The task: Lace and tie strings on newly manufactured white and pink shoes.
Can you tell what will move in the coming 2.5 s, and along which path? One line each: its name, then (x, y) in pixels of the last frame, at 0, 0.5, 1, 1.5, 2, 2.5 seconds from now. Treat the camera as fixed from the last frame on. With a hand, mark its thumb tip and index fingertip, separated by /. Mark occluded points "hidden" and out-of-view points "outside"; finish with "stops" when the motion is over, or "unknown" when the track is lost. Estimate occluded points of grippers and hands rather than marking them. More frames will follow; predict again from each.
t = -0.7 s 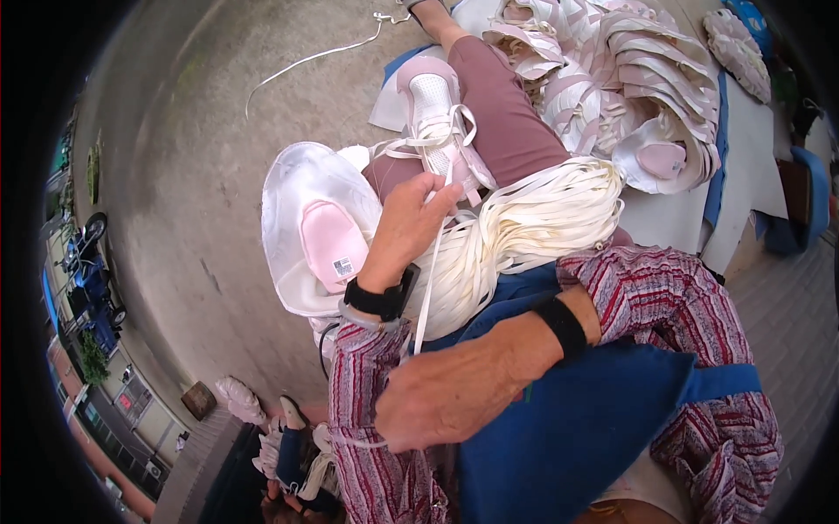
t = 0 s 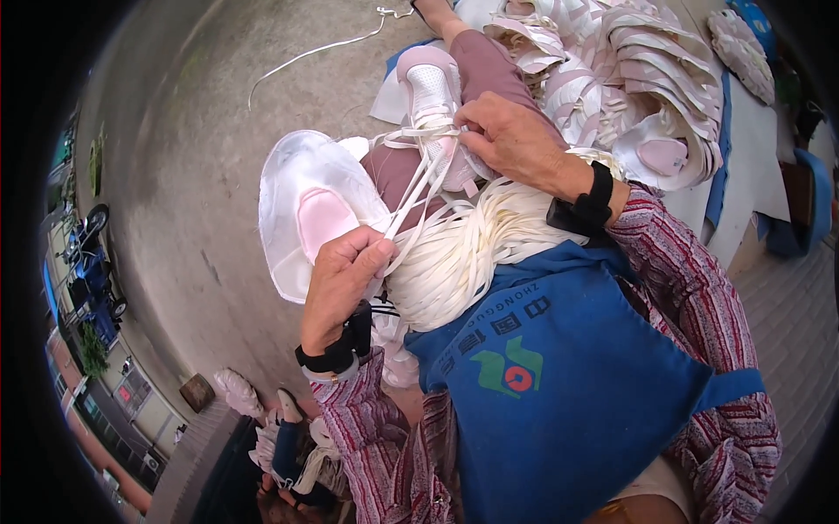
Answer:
left hand: (391, 242)/(394, 259) (400, 229)/(406, 245) (364, 238)/(372, 259) (459, 218)/(457, 232) (447, 164)/(453, 170) (441, 184)/(460, 193)
right hand: (466, 134)/(463, 125) (455, 134)/(458, 124) (477, 124)/(478, 123) (474, 150)/(485, 134) (486, 147)/(486, 135) (490, 157)/(492, 148)

